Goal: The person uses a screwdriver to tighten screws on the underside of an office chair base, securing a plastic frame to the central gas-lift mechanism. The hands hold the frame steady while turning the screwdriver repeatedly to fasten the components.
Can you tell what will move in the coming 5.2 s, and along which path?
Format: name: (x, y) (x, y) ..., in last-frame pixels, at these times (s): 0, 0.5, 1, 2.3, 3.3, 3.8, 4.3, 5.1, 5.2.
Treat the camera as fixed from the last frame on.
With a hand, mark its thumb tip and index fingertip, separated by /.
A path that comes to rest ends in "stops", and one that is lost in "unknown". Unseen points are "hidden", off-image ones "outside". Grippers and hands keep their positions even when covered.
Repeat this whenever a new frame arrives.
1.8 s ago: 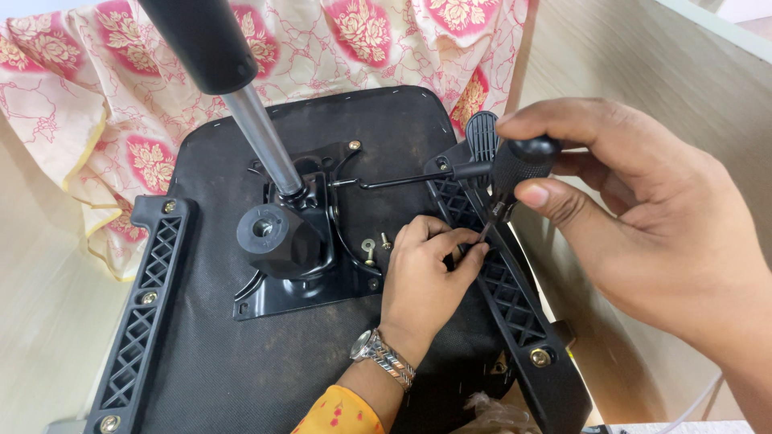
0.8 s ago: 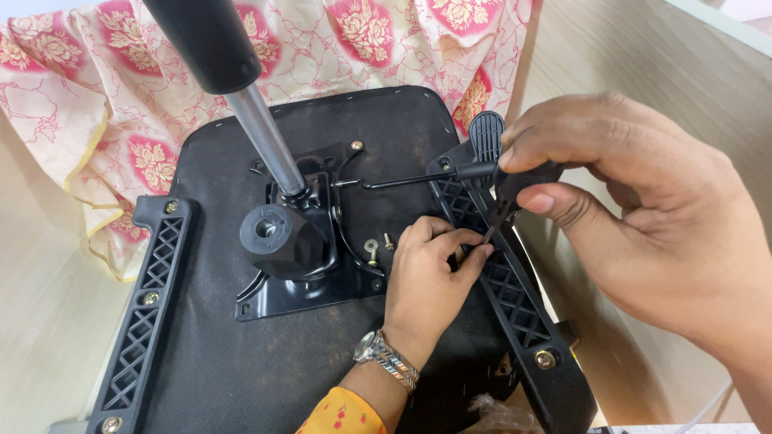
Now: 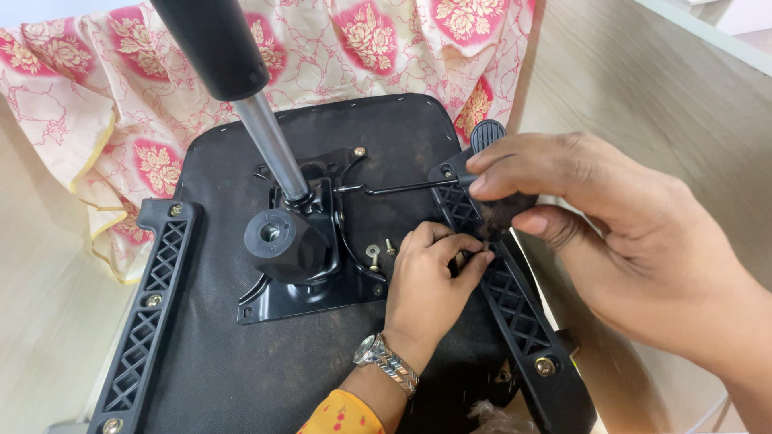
black-handled screwdriver: (505, 210) (518, 204) (514, 203) (513, 201) (516, 201) (533, 215) (518, 198) (525, 204) (523, 207)
right hand: (527, 222)/(491, 184) (515, 228)/(510, 188) (515, 227)/(512, 169) (515, 214)/(510, 166) (520, 218)/(511, 178) (568, 226)/(534, 197) (519, 221)/(511, 159) (514, 226)/(506, 178) (506, 229)/(499, 185)

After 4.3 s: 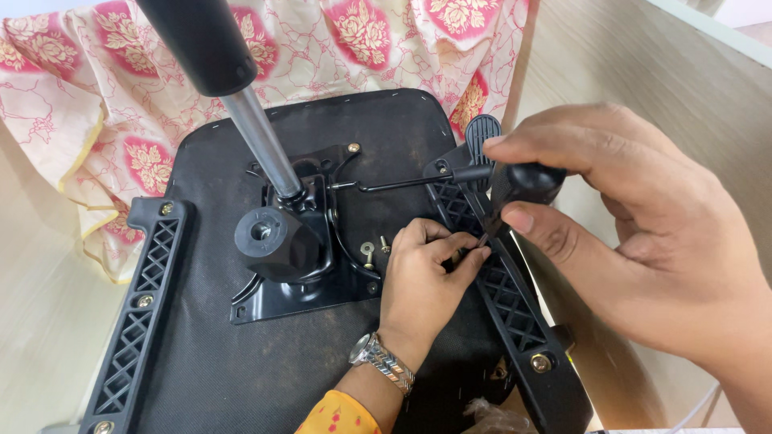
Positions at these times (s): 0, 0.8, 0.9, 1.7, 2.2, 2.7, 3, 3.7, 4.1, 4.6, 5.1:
black-handled screwdriver: (513, 194) (520, 201) (518, 204) (525, 180) (515, 176) (528, 179) (516, 179) (508, 184) (513, 184) (519, 187) (512, 200)
right hand: (514, 218)/(506, 155) (508, 223)/(500, 174) (501, 226)/(493, 181) (554, 164)/(556, 117) (543, 177)/(531, 116) (566, 169)/(558, 98) (537, 185)/(530, 110) (539, 172)/(512, 128) (538, 179)/(518, 129) (517, 189)/(527, 126) (540, 204)/(522, 161)

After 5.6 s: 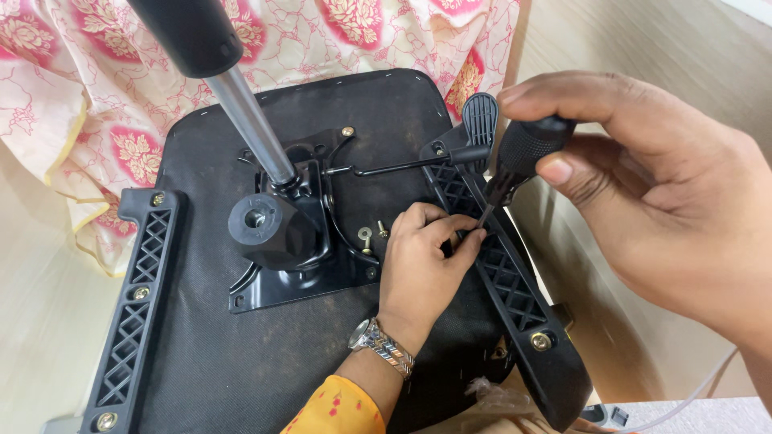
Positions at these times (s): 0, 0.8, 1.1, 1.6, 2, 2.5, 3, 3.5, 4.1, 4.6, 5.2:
black-handled screwdriver: (514, 164) (505, 174) (506, 171) (508, 172) (510, 162) (509, 172) (510, 171) (509, 168) (530, 160) (530, 150) (532, 154)
right hand: (551, 158)/(524, 107) (539, 188)/(512, 153) (540, 183)/(513, 140) (533, 184)/(521, 129) (521, 183)/(513, 105) (529, 187)/(514, 140) (526, 184)/(515, 143) (549, 174)/(520, 126) (545, 156)/(566, 91) (565, 124)/(556, 72) (550, 127)/(558, 82)

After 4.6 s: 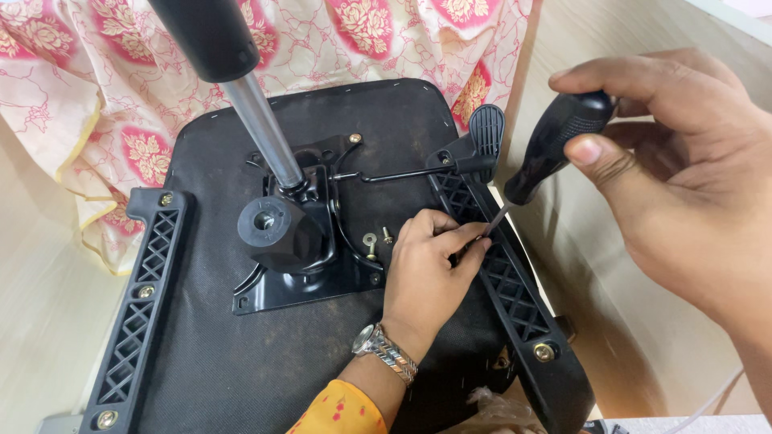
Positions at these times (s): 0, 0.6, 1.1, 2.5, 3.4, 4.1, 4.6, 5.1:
black-handled screwdriver: (539, 162) (542, 165) (531, 166) (536, 169) (542, 166) (530, 168) (531, 172) (529, 174)
right hand: (574, 138)/(566, 87) (559, 139)/(568, 97) (537, 166)/(544, 106) (564, 149)/(564, 106) (559, 145)/(573, 92) (544, 170)/(543, 109) (554, 162)/(544, 114) (535, 174)/(540, 118)

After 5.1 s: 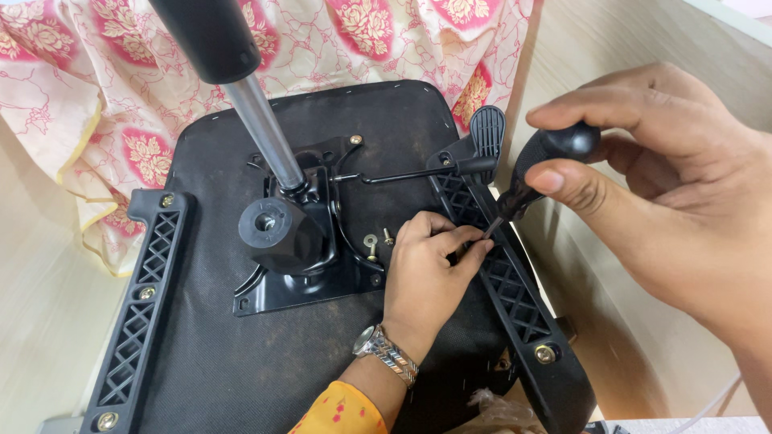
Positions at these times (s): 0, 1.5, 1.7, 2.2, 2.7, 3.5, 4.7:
right hand: (535, 176)/(540, 119) (549, 180)/(521, 143) (531, 204)/(526, 127) (564, 166)/(536, 122) (545, 165)/(551, 112) (540, 172)/(549, 121) (554, 156)/(555, 99)

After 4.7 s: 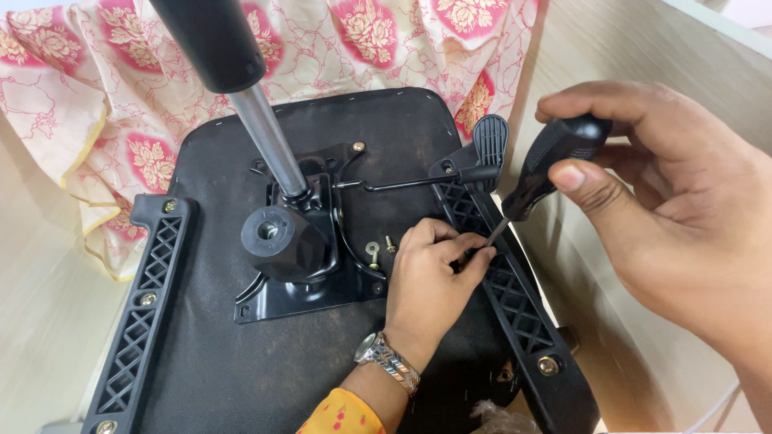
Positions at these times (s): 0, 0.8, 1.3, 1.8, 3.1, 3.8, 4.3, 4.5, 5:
black-handled screwdriver: (537, 178) (526, 187) (531, 181) (527, 187) (518, 188) (534, 174) (534, 179) (539, 186) (535, 176)
right hand: (555, 167)/(556, 111) (541, 185)/(539, 139) (554, 173)/(540, 123) (528, 201)/(531, 142) (542, 199)/(525, 147) (553, 173)/(551, 112) (570, 171)/(546, 131) (544, 173)/(550, 131) (561, 169)/(558, 109)

